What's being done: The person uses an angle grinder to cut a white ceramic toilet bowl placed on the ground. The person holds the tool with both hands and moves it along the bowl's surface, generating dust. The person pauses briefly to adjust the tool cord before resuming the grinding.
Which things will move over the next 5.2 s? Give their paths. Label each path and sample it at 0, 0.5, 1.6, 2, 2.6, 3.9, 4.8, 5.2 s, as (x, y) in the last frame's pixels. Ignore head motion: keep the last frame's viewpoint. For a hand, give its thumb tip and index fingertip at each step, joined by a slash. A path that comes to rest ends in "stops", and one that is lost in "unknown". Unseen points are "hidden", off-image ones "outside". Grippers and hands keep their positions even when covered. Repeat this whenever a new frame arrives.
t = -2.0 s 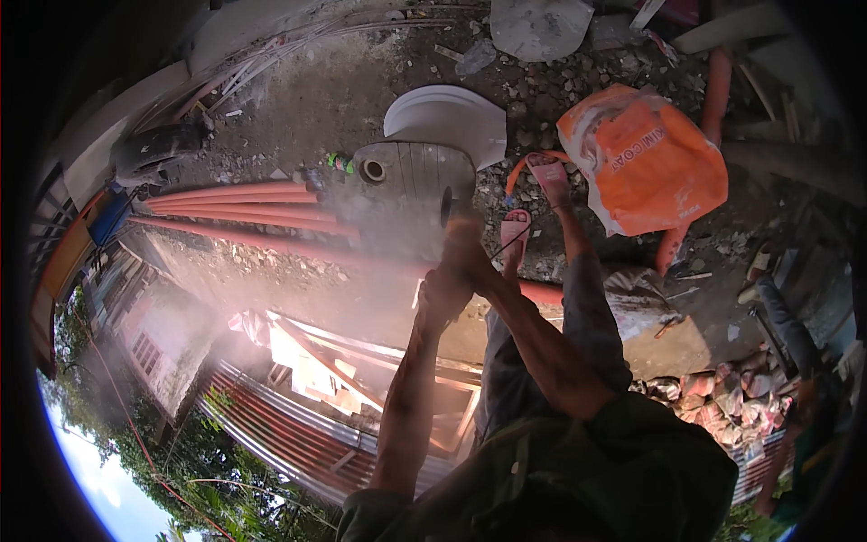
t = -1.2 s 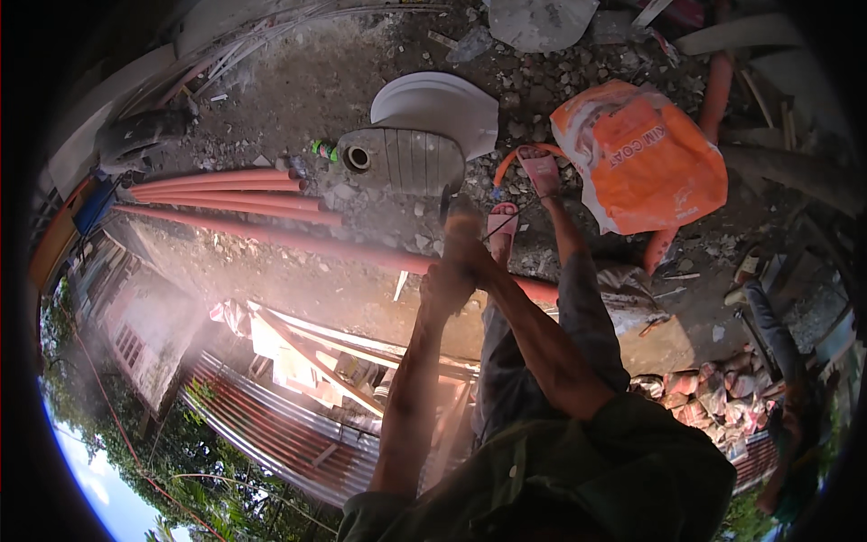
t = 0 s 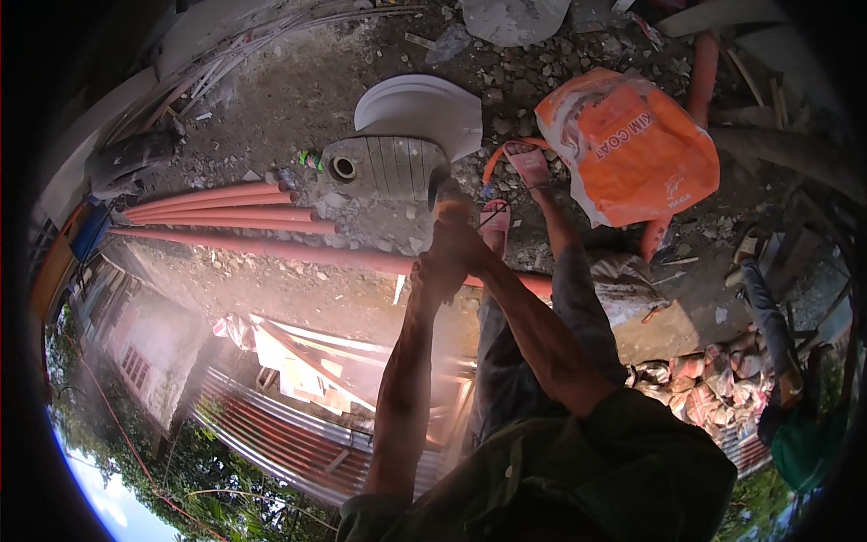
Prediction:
orange corded angle grinder: (451, 209) (451, 204) (451, 187) (450, 178) (451, 206) (380, 229) (382, 215) (378, 208)
left hand: (464, 257)/(439, 215) (464, 255)/(438, 213) (464, 243)/(441, 197) (467, 232)/(440, 187) (461, 258)/(440, 219) (389, 272)/(373, 243) (389, 261)/(373, 230) (386, 252)/(367, 219)
right hand: (437, 217)/(431, 222) (437, 213)/(432, 217) (441, 195)/(434, 205) (441, 186)/(432, 198) (444, 212)/(436, 218) (379, 232)/(372, 245) (381, 220)/(375, 234) (376, 211)/(372, 224)

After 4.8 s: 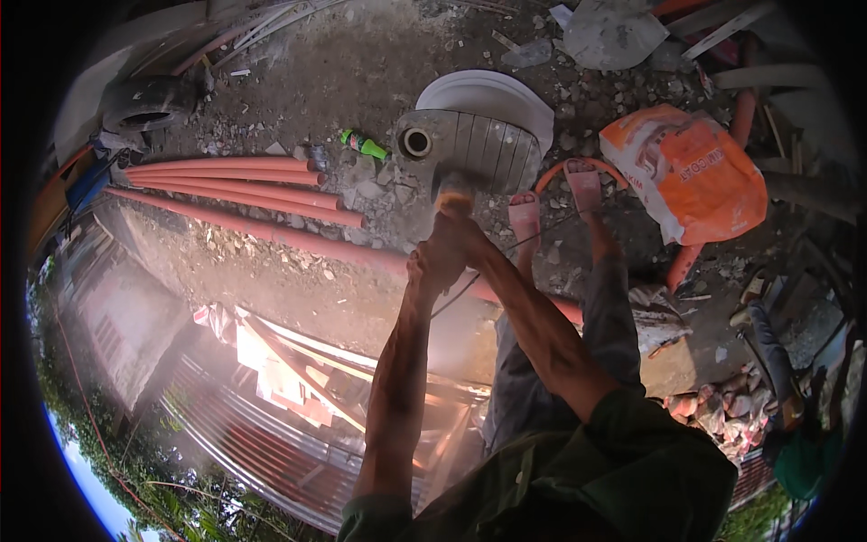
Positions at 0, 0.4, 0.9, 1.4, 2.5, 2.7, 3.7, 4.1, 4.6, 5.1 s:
orange corded angle grinder: (454, 202) (454, 192) (459, 175) (459, 163) (452, 142) (449, 180) (443, 212) (441, 202) stops
left hand: (462, 251)/(446, 214) (463, 239)/(445, 199) (465, 223)/(448, 183) (466, 212)/(446, 173) (464, 200)/(444, 156) (458, 242)/(435, 203) (448, 264)/(432, 228) (448, 255)/(432, 221) stops
right hand: (444, 210)/(436, 223) (442, 198)/(437, 211) (445, 181)/(438, 192) (447, 166)/(440, 177) (442, 150)/(434, 160) (439, 192)/(432, 197) (433, 219)/(428, 229) (433, 208)/(429, 223) (435, 198)/(429, 211) (436, 202)/(430, 209)

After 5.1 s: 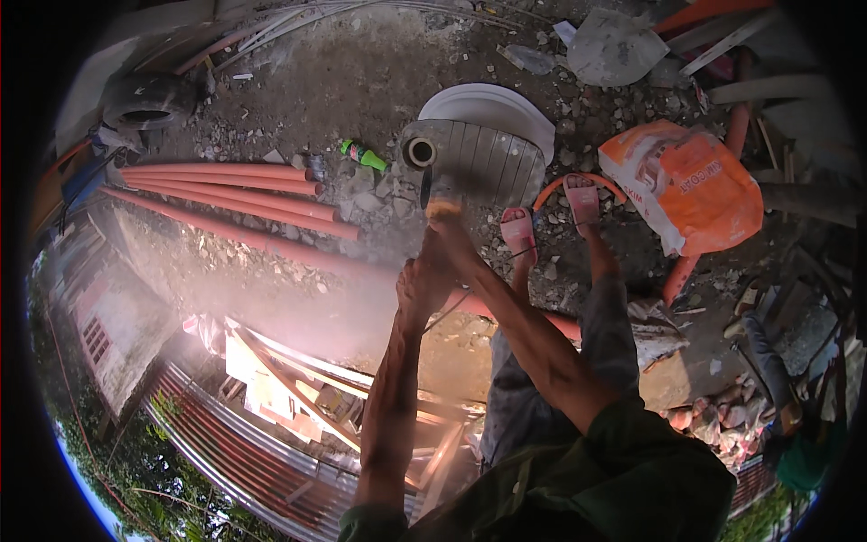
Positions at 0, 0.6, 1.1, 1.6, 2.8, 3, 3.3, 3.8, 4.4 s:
orange corded angle grinder: (444, 210) (448, 182) (446, 177) (450, 168) (434, 176) (433, 174) (438, 167) (438, 158) (434, 159)
left hand: (451, 264)/(435, 227) (456, 234)/(435, 192) (456, 227)/(436, 188) (458, 219)/(437, 181) (446, 230)/(421, 191) (441, 228)/(421, 190) (443, 224)/(425, 186) (447, 210)/(425, 168) (441, 213)/(424, 177)
right hand: (436, 214)/(429, 222) (439, 188)/(432, 198) (436, 181)/(428, 192) (440, 173)/(433, 182) (427, 186)/(420, 190) (424, 185)/(417, 192) (429, 175)/(423, 186) (430, 162)/(421, 172) (424, 166)/(416, 179)

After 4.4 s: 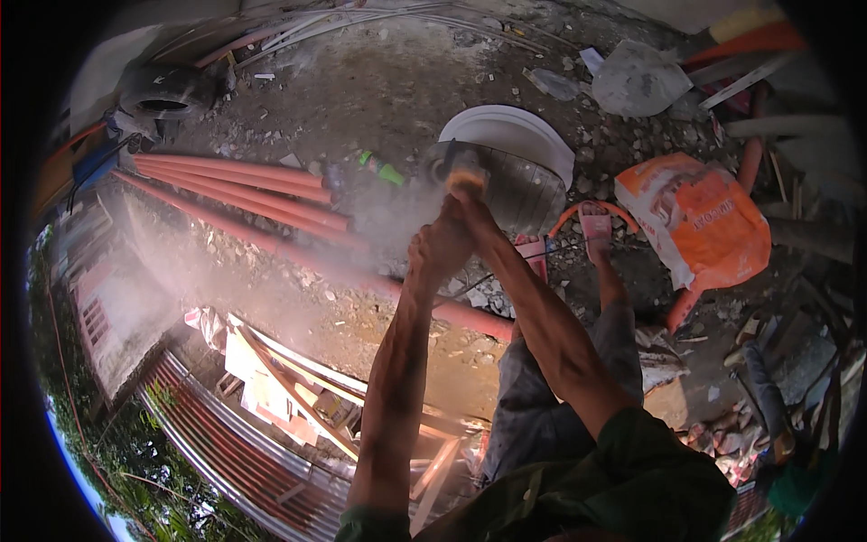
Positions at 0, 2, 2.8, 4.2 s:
orange corded angle grinder: (466, 180) (454, 188) (443, 219) (437, 246)
left hand: (470, 236)/(456, 197) (452, 245)/(440, 210) (445, 271)/(432, 236) (441, 295)/(429, 261)
right hand: (456, 186)/(446, 197) (440, 198)/(432, 207) (435, 223)/(426, 236) (432, 248)/(423, 260)

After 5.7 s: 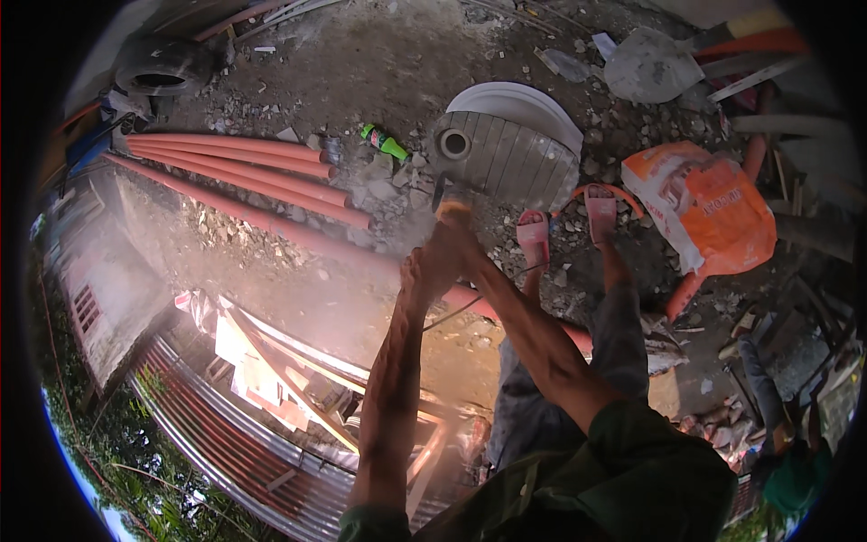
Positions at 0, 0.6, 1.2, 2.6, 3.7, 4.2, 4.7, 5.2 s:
orange corded angle grinder: (452, 211) (466, 208) (471, 195) (434, 290) (439, 293) (480, 247) (533, 245) (578, 239)
left hand: (454, 258)/(447, 233) (470, 261)/(457, 225) (477, 246)/(462, 209) (466, 319)/(446, 308) (461, 314)/(446, 307) (505, 291)/(477, 270) (557, 298)/(525, 273) (599, 307)/(564, 270)
right hand: (447, 215)/(437, 226) (457, 214)/(450, 228) (464, 197)/(454, 211) (432, 302)/(448, 285) (436, 302)/(450, 294) (473, 259)/(482, 251) (521, 267)/(527, 245) (571, 267)/(577, 242)

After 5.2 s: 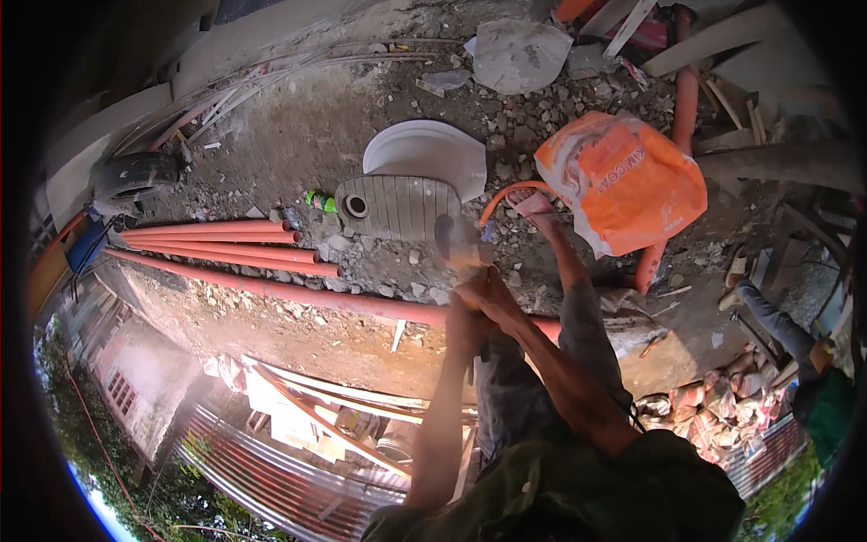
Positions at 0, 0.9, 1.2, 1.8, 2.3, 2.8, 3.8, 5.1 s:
orange corded angle grinder: (467, 260) (419, 278) (378, 305) (369, 326) (338, 309) (346, 266) (355, 230) (429, 229)
left hand: (501, 315)/(465, 288) (447, 292)/(435, 282) (405, 315)/(402, 308) (399, 336)/(399, 325) (347, 327)/(370, 313) (352, 306)/(334, 279) (340, 270)/(350, 225) (390, 262)/(420, 221)
right hand: (455, 290)/(472, 261) (429, 297)/(439, 272) (402, 352)/(406, 316) (396, 386)/(391, 334) (436, 396)/(430, 353) (457, 328)/(465, 323) (352, 229)/(338, 228) (424, 229)/(411, 214)

